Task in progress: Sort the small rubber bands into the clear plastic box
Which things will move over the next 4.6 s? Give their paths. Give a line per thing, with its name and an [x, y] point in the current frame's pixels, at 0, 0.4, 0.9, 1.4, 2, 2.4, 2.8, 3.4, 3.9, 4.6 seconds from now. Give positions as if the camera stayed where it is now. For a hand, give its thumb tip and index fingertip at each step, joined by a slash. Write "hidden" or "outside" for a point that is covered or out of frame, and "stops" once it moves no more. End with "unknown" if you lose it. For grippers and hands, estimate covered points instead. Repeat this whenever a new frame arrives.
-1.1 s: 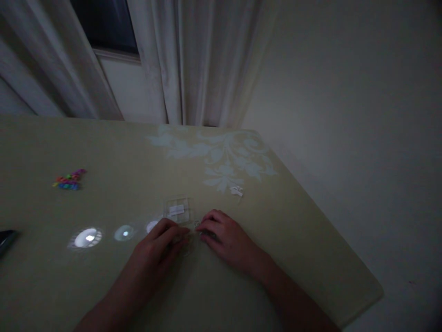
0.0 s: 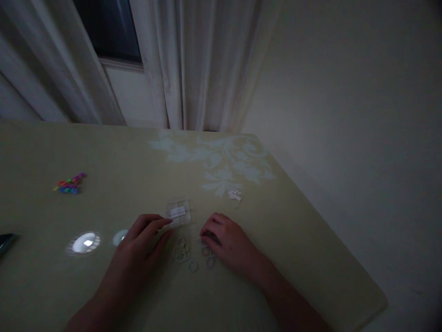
bunch of light blue rubber bands: hidden hidden hidden hidden [193, 241] [189, 248] [176, 241] [179, 242] [187, 252] [182, 248]
left hand: [171, 232]/[173, 225] [188, 255]/[193, 255] [182, 249]/[189, 249] [193, 265]/[195, 269] [177, 247]/[187, 243] [179, 252]/[188, 244] [173, 241]/[179, 234] [174, 243]/[182, 237] [181, 251]/[189, 247] [180, 250]/[184, 246]
right hand: [202, 240]/[200, 241] [205, 231]/[205, 231] [206, 240]/[203, 236] [207, 242]/[204, 241] [196, 243]/[198, 240] [188, 252]/[189, 248] [204, 232]/[201, 231] [201, 242]/[200, 243] [194, 244]/[195, 249] [218, 246]/[218, 245]

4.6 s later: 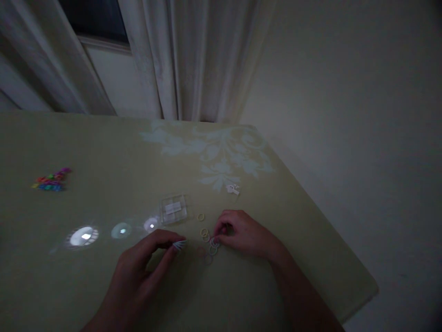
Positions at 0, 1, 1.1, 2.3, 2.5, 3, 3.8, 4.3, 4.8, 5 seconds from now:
bunch of light blue rubber bands: [178, 245] [168, 235] [164, 233] [178, 241] [165, 231] [167, 234] [175, 242] [175, 241] [170, 239] [169, 241]
left hand: [175, 248]/[180, 242] [166, 236]/[172, 228] [163, 232]/[167, 226] [172, 240]/[180, 235] [167, 231]/[168, 228] [164, 235]/[172, 228] [167, 239]/[179, 234] [169, 241]/[178, 237] [168, 239]/[173, 234] [168, 238]/[174, 233]
right hand: [216, 241]/[215, 239] [192, 237]/[188, 237] [188, 245]/[184, 242] [192, 237]/[192, 238] [196, 236]/[194, 235] [183, 255]/[183, 253] [189, 237]/[190, 240] [211, 211]/[211, 215] [216, 255]/[213, 256] [220, 256]/[215, 261]

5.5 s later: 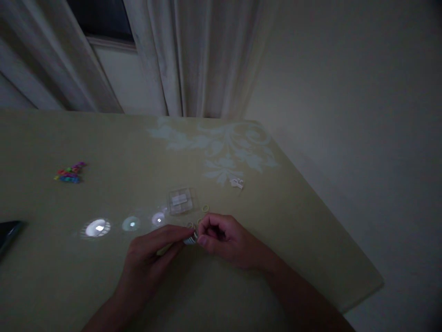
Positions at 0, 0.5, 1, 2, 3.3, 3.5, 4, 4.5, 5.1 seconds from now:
bunch of light blue rubber bands: [190, 240] [170, 212] hidden hidden [177, 207] stops
bunch of yellow rubber bands: hidden hidden hidden hidden hidden hidden [191, 234] [188, 225] [181, 222]
left hand: [181, 238]/[193, 233] [167, 214]/[174, 211] [161, 206]/[175, 203] [162, 208]/[181, 203] [178, 238]/[194, 232] [179, 236]/[193, 234] [187, 233]/[189, 237] [183, 228]/[189, 223] [178, 223]/[181, 223]
right hand: [197, 242]/[201, 242] [205, 210]/[206, 212] [216, 200]/[214, 203] [208, 221]/[209, 222] [213, 206]/[207, 199] [212, 207]/[206, 201] [211, 204]/[205, 200] [209, 207]/[205, 205] [206, 209]/[203, 204]

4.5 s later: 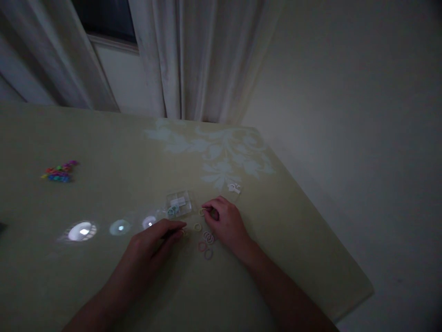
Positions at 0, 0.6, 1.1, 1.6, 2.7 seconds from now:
small yellow rubber band: [202, 212] [200, 212] [202, 218] [198, 227] hidden
bunch of yellow rubber bands: [184, 230] [177, 226] [173, 223] [176, 226] [181, 230]
left hand: [179, 234]/[185, 228] [175, 228]/[178, 228] [169, 224]/[171, 223] [173, 226]/[177, 225] [172, 231]/[181, 228]
right hand: [205, 212]/[202, 209] [203, 214]/[200, 208] [204, 221]/[203, 221] [202, 228]/[196, 225] [198, 234]/[191, 236]

